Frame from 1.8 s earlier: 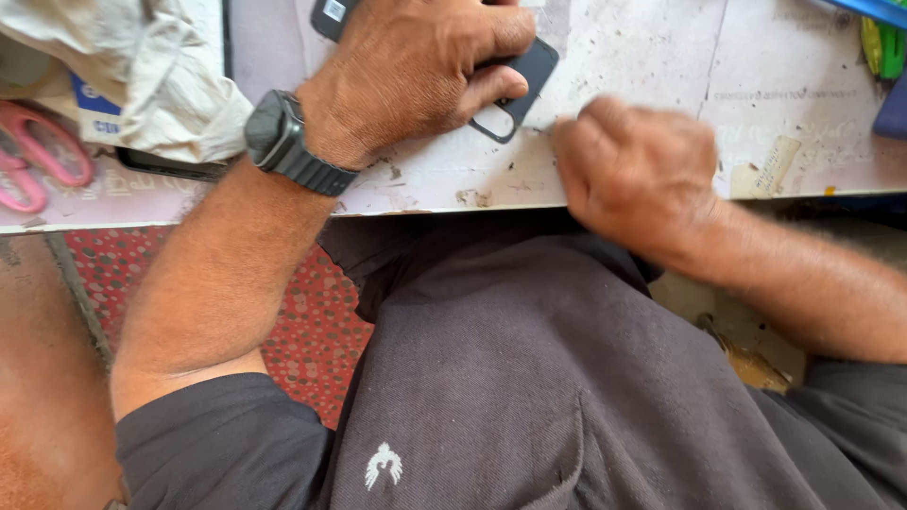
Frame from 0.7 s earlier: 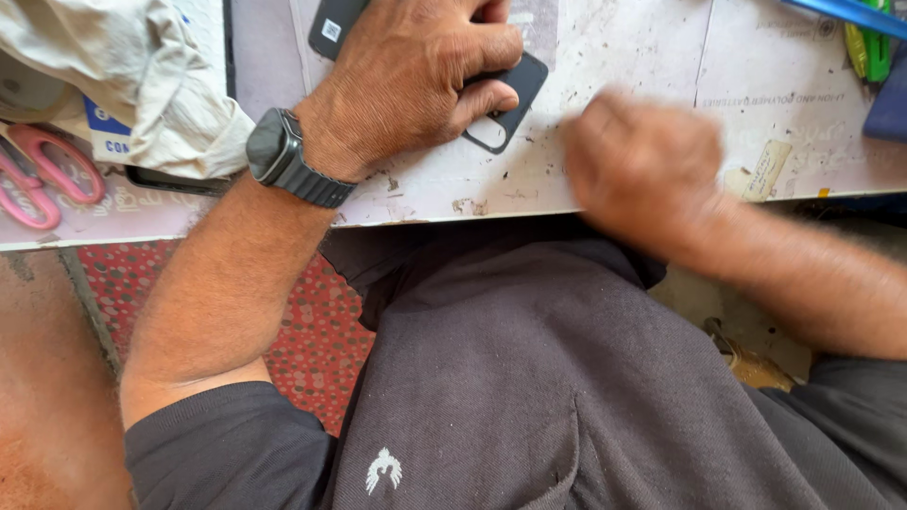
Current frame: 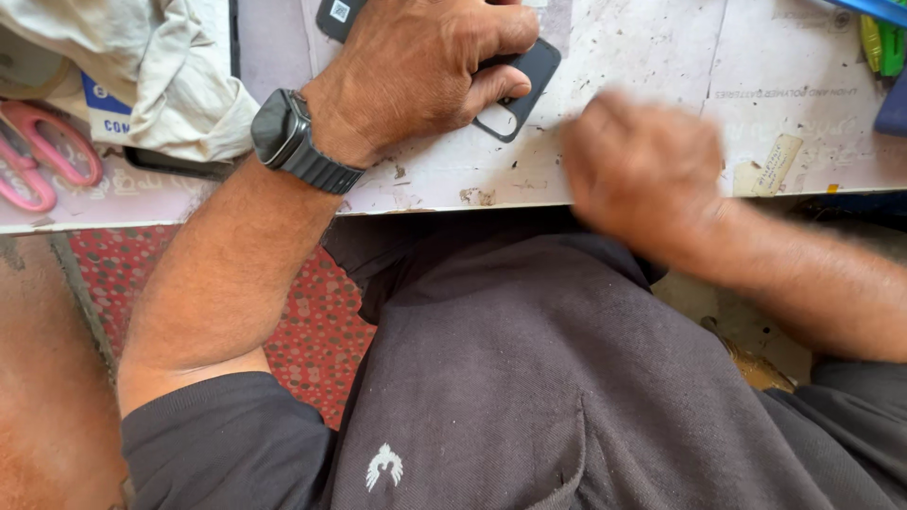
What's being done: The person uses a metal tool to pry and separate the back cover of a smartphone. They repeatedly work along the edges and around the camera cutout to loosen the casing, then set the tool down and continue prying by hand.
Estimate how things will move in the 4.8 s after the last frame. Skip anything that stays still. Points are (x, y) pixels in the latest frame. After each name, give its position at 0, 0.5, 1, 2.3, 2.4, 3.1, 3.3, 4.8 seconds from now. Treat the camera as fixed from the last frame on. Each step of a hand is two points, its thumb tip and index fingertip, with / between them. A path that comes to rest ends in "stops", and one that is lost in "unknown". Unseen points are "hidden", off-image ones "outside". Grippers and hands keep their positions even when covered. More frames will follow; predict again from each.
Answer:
dark phone back cover: (524, 69) (522, 73) (526, 67) (525, 79) (525, 75) (519, 80) (514, 82) (505, 60)
metal tweezers: hidden (547, 129) hidden (573, 91) (590, 65) (700, 54) stops
left hand: (521, 89)/(498, 62) (522, 92)/(503, 64) (524, 91)/(504, 62) (522, 103)/(503, 68) (523, 99)/(501, 68) (523, 76)/(493, 56) (518, 67)/(485, 57) (508, 24)/(480, 12)
right hand: (572, 131)/(590, 144) (580, 116)/(597, 140) (585, 116)/(599, 133) (589, 86)/(617, 108) (599, 84)/(624, 103) (512, 298)/(487, 202) (504, 245)/(524, 137) (550, 146)/(560, 136)

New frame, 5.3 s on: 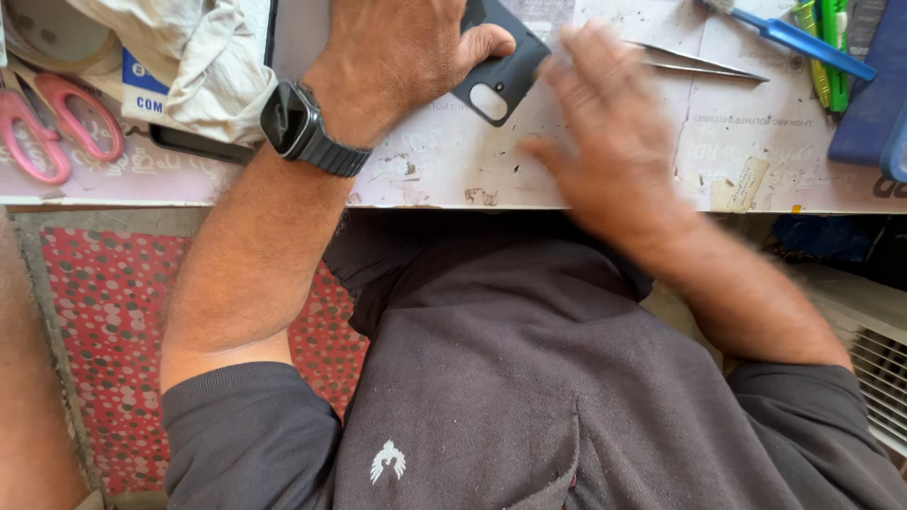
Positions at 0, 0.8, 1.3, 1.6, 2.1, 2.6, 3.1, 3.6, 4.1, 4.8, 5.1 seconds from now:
dark phone back cover: (506, 64) (502, 61) (508, 58) (515, 50) (517, 54) (510, 54) (517, 53) (517, 52) (514, 51) (512, 45) (509, 43)
blue toothbrush: (791, 37) outside (739, 39) (569, 90) (520, 151) (751, 3) (765, 35) stops
right hand: (532, 144)/(550, 81) (715, 58)/(716, 36) (723, 60)/(732, 45) (591, 105)/(575, 84) (558, 159)/(531, 129) (742, 42)/(746, 22) (509, 118)/(514, 114) (551, 117)/(558, 90) (536, 97)/(548, 98) (535, 98)/(548, 107) (537, 91)/(544, 102)

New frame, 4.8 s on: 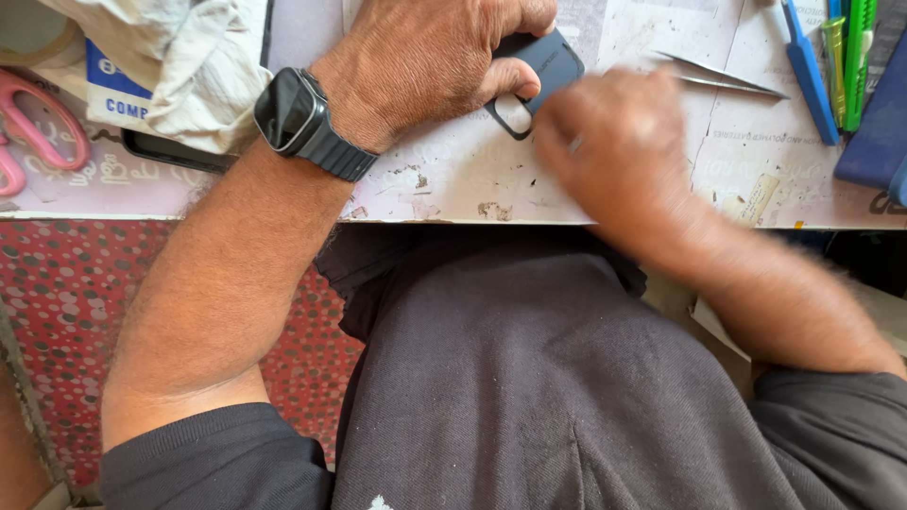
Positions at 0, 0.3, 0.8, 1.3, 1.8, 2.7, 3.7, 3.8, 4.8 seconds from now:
dark phone back cover: (541, 60) (538, 57) (544, 63) (543, 68) (540, 67) (536, 70) (537, 63) (542, 69) (510, 67)
metal tweezers: (720, 78) (720, 78) (720, 78) (720, 78) (720, 78) (720, 78) (720, 78) (720, 78) (587, 129)
left hand: (545, 85)/(530, 38) (544, 90)/(529, 40) (543, 93)/(532, 42) (539, 94)/(534, 40) (540, 93)/(538, 38) (533, 94)/(534, 39) (540, 83)/(530, 47) (538, 74)/(530, 44) (517, 106)/(533, 9)
right hand: (557, 113)/(570, 123) (562, 107)/(568, 120) (566, 107)/(574, 118) (604, 98)/(599, 104) (546, 218)/(544, 146) (569, 85)/(578, 94) (598, 95)/(592, 95) (566, 149)/(547, 125) (606, 134)/(607, 125)

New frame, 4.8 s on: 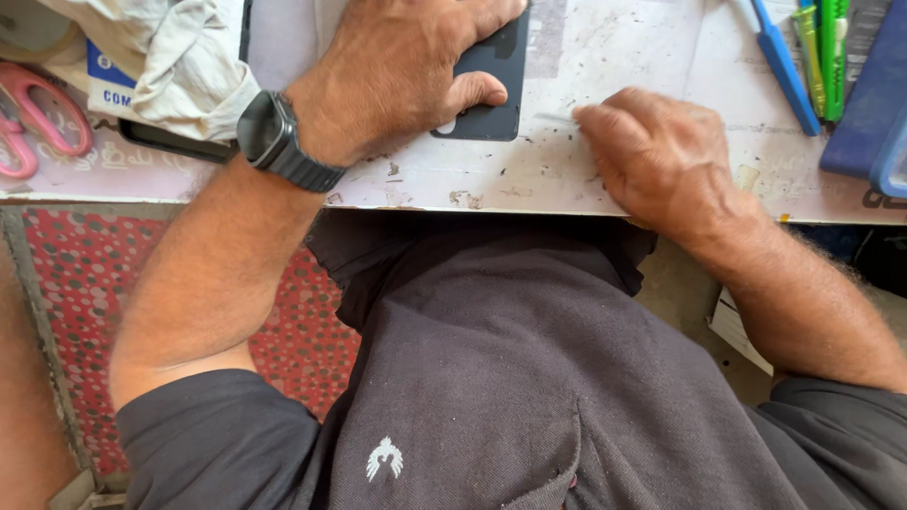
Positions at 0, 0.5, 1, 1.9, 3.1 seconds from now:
metal tweezers: (564, 118) (533, 112) (527, 113) (517, 112) (519, 118)
right hand: (591, 125)/(593, 116) (568, 125)/(556, 116) (571, 129)/(563, 116) (566, 137)/(552, 116) (547, 140)/(548, 131)

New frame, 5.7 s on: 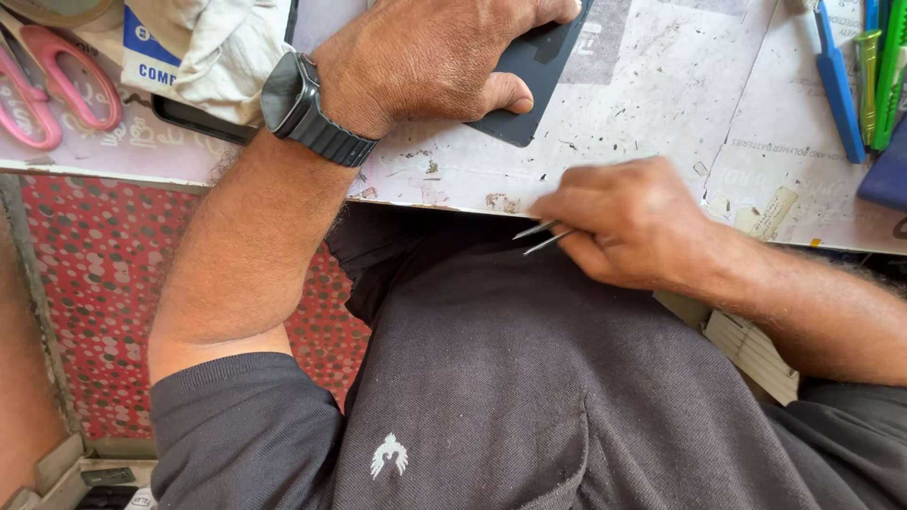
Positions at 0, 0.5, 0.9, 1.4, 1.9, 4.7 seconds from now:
dark phone back cover: (527, 60) (528, 59) (519, 52) (510, 138) (513, 56) (514, 71)
metal tweezers: (546, 237) (531, 254) (575, 252) (539, 221) (557, 121) (548, 221)
left hand: (528, 103)/(564, 4) (527, 106)/(563, 3) (514, 108)/(550, 13) (503, 191)/(529, 122) (519, 114)/(551, 3) (523, 59)/(554, 10)
right hand: (561, 206)/(546, 197) (533, 221)/(531, 212) (530, 236)/(530, 217) (565, 244)/(561, 220) (573, 129)/(579, 126) (520, 204)/(513, 182)

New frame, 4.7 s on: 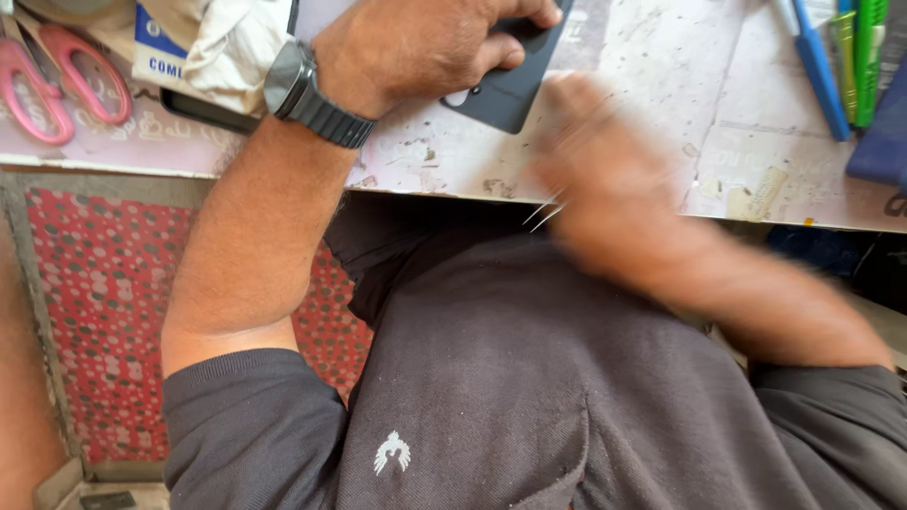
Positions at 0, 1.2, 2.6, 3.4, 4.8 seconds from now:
dark phone back cover: (513, 71) (514, 56) (522, 59) (529, 62) (503, 49)
metal tweezers: (546, 213) (564, 90) (598, 77) (587, 86) (604, 123)
left hand: (521, 59)/(550, 12) (515, 82)/(537, 15) (521, 95)/(540, 26) (522, 100)/(547, 25) (429, 179)/(418, 182)
right hand: (519, 196)/(512, 175) (594, 109)/(593, 92) (606, 102)/(618, 107) (609, 91)/(617, 102) (608, 130)/(620, 117)

